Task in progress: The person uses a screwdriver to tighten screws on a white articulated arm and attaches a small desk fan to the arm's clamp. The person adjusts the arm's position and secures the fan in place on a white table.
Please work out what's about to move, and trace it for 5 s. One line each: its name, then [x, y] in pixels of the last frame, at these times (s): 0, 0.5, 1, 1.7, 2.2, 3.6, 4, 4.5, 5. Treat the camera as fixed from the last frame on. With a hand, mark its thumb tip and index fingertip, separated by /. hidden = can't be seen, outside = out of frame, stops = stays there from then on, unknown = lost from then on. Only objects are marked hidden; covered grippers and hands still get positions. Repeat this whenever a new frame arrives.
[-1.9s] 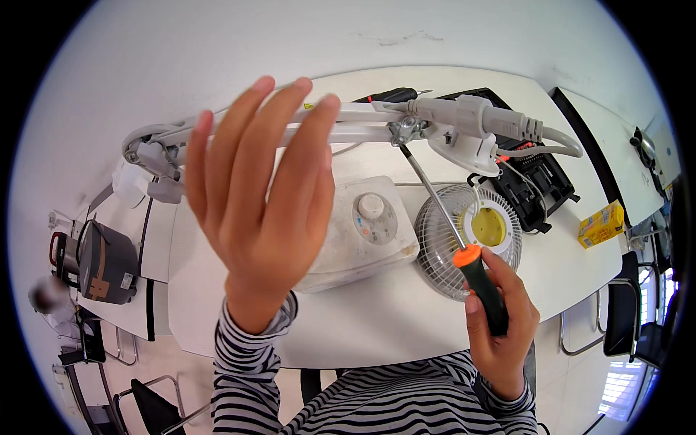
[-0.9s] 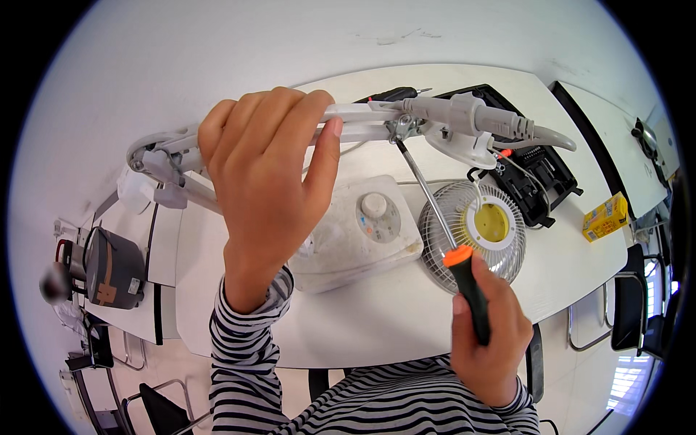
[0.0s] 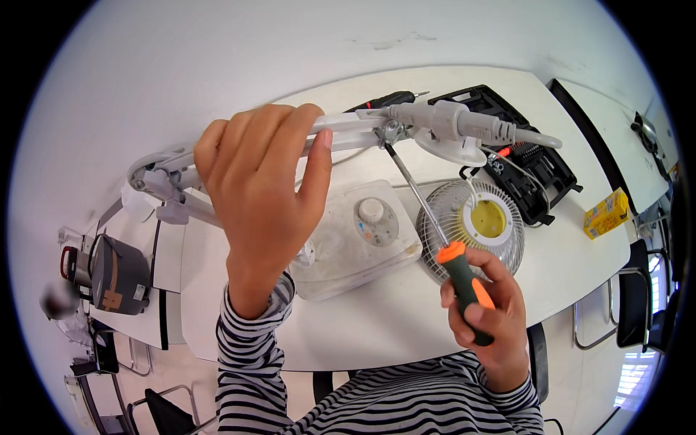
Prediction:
screwdriver with green and orange handle: [451, 253] [443, 254] [454, 243] [458, 241] [457, 236] [459, 248] [446, 237] [440, 240] [442, 242]
white articulated lamp arm with base: [337, 132] [351, 127] [348, 126] [351, 126] [348, 128] [349, 128] [339, 130] [275, 137] [275, 137]
left hand: [318, 133]/[313, 116] [330, 105]/[309, 129] [324, 104]/[311, 121] [325, 105]/[310, 128] [321, 105]/[309, 125] [324, 101]/[309, 131] [322, 132]/[312, 113] [401, 275]/[395, 233] [438, 290]/[442, 255]
right hand: [470, 296]/[461, 251] [451, 288]/[462, 252] [470, 295]/[463, 239] [472, 278]/[473, 236] [487, 267]/[471, 230] [469, 292]/[477, 251] [457, 283]/[468, 240] [452, 287]/[465, 240] [453, 288]/[465, 243]

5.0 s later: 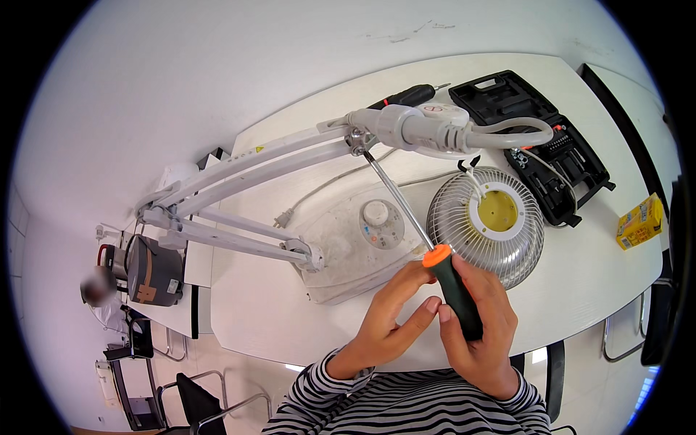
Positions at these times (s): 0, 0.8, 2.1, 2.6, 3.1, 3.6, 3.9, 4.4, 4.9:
screwdriver with green and orange handle: [437, 257] [429, 260] [424, 253] [436, 246] [434, 237] [426, 240] [436, 235] [419, 241] [430, 234]
left hand: [436, 304]/[441, 268] [429, 306]/[439, 263] [415, 279]/[454, 248] [428, 273]/[459, 245] [432, 265]/[455, 231] [425, 271]/[451, 242] [441, 257]/[460, 235] [418, 258]/[441, 246] [432, 260]/[453, 236]
right hand: [447, 305]/[460, 260] [442, 310]/[452, 259] [433, 337]/[466, 286] [463, 305]/[484, 279] [448, 316]/[475, 263] [436, 315]/[470, 274] [478, 294]/[466, 269] [432, 306]/[457, 271] [449, 300]/[460, 259]

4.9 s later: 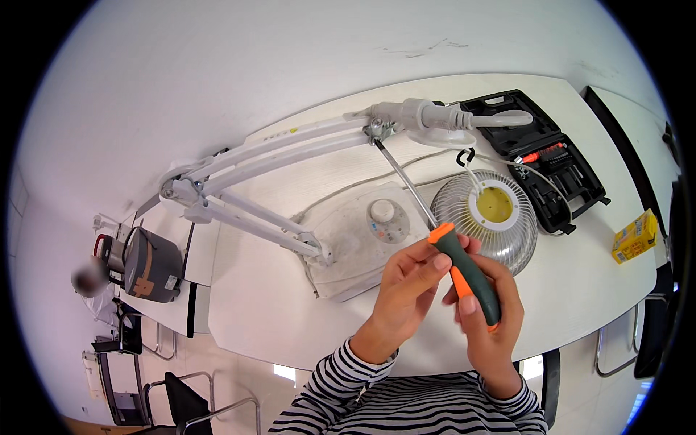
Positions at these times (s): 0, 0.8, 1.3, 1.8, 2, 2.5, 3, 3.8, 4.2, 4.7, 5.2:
screwdriver with green and orange handle: [442, 234] [446, 225] [445, 209] [446, 211] [446, 211] [452, 199] [456, 190] [454, 198] [455, 196] [455, 190] [458, 191]
white articulated lamp arm with base: [285, 147] [279, 150] [267, 160] [264, 159] [262, 160] [256, 160] [254, 163] [255, 163] [256, 164] [261, 161] [264, 161]
left hand: [442, 257]/[461, 237] [284, 134]/[321, 121] [274, 138]/[314, 128] [273, 137]/[313, 125] [275, 136]/[314, 124] [275, 130]/[311, 125] [269, 135]/[312, 126] [275, 127]/[311, 125] [270, 135]/[311, 127] stops
right hand: [458, 294]/[468, 257] [460, 261]/[464, 227] [459, 254]/[465, 205] [461, 239]/[457, 218] [456, 247]/[464, 208] [467, 236]/[477, 198] [474, 229]/[480, 188] [460, 239]/[466, 214] [476, 217]/[475, 185] [473, 225]/[482, 188] [472, 225]/[484, 191]

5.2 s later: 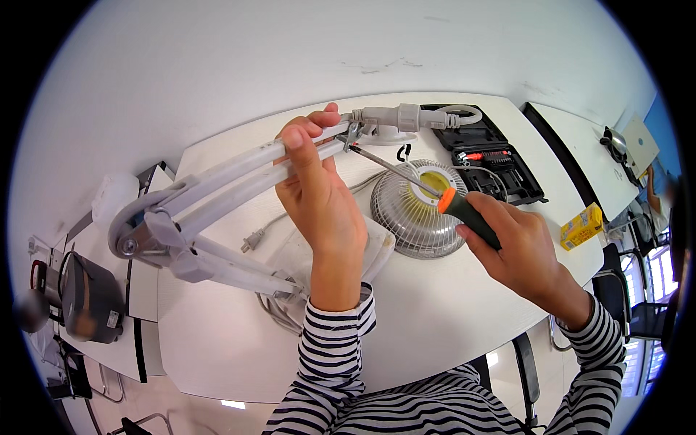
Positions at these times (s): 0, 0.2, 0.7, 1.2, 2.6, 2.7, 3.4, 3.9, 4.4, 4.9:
screwdriver with green and orange handle: [447, 201] [447, 200] [443, 206] [434, 231] [419, 313] [419, 315] [418, 324] stops
white articulated lamp arm with base: [259, 169] [257, 168] [255, 169] [243, 188] [258, 170] stops
left hand: [284, 132]/[319, 135] [288, 131]/[319, 135] [281, 136]/[318, 137] [290, 136]/[312, 137] [417, 347]/[409, 325] [416, 349]/[409, 328] [413, 360]/[415, 355] stops
right hand: [460, 231]/[473, 201] [462, 230]/[472, 202] [456, 236]/[465, 209] [444, 260]/[451, 232] [431, 326]/[437, 310] [430, 328]/[435, 311] [436, 335]/[436, 315] stops

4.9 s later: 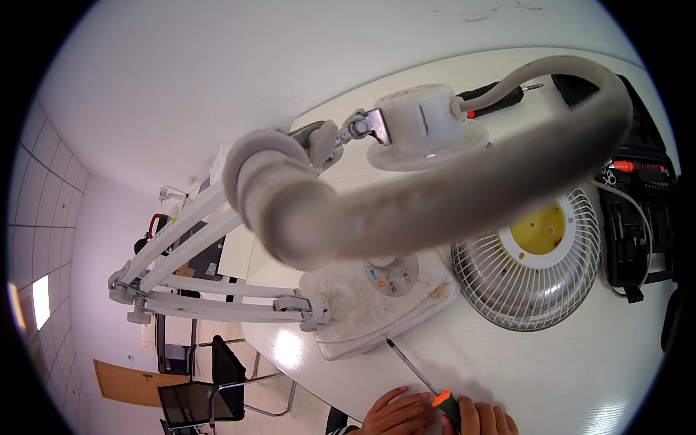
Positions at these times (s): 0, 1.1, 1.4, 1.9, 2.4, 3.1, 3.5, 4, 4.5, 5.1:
screwdriver with green and orange handle: [442, 399] [441, 399] [441, 399] [440, 399] [433, 402] [461, 404] [483, 406] [485, 397] [472, 396] [473, 399]
white articulated lamp arm with base: [201, 223] [201, 223] [201, 223] [201, 223] [201, 223] [201, 223] [234, 182] [239, 193] [229, 216] [221, 227]
left hand: [425, 425]/[434, 416] [425, 422]/[433, 415] [426, 421]/[432, 415] [425, 421]/[431, 416] [425, 423]/[425, 416] [343, 433]/[365, 413] [301, 170]/[332, 137] [329, 172]/[359, 131] [307, 245]/[369, 156] [315, 240]/[392, 181]
right hand: [451, 418]/[468, 398] [452, 417]/[468, 399] [451, 417]/[468, 399] [451, 417]/[468, 400] [448, 419]/[465, 402] [466, 434]/[487, 406] outside/[504, 422] [480, 434]/[508, 420] outside/[493, 430] [469, 433]/outside

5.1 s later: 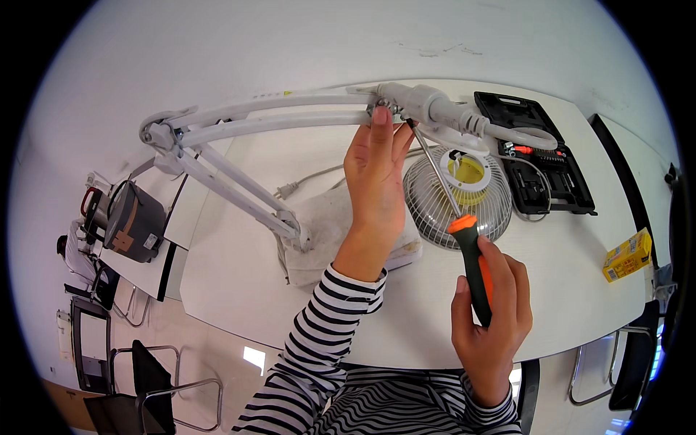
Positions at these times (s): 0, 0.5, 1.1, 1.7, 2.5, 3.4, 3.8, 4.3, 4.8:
screwdriver with green and orange handle: [462, 225] [459, 227] [452, 219] [455, 206] [445, 185] [451, 164] [458, 146] [453, 149] [446, 190]
white articulated lamp arm with base: [277, 113] [276, 109] [276, 109] [276, 109] [269, 117] [262, 118] [261, 121] [259, 118] [267, 122]
left hand: [374, 111]/[398, 107] [404, 174]/[419, 166] [431, 209]/[456, 196] [461, 223]/[475, 204] [296, 99]/[330, 76] [295, 100]/[332, 76] [299, 97]/[333, 73] [298, 97]/[335, 80] [305, 97]/[343, 78]
right hand: [466, 281]/[487, 237] [465, 279]/[478, 241] [459, 276]/[476, 233] [471, 259]/[484, 225] [456, 231]/[469, 196] [488, 183]/[493, 188] [493, 175]/[497, 162] [477, 182]/[481, 169] [443, 238]/[450, 231]

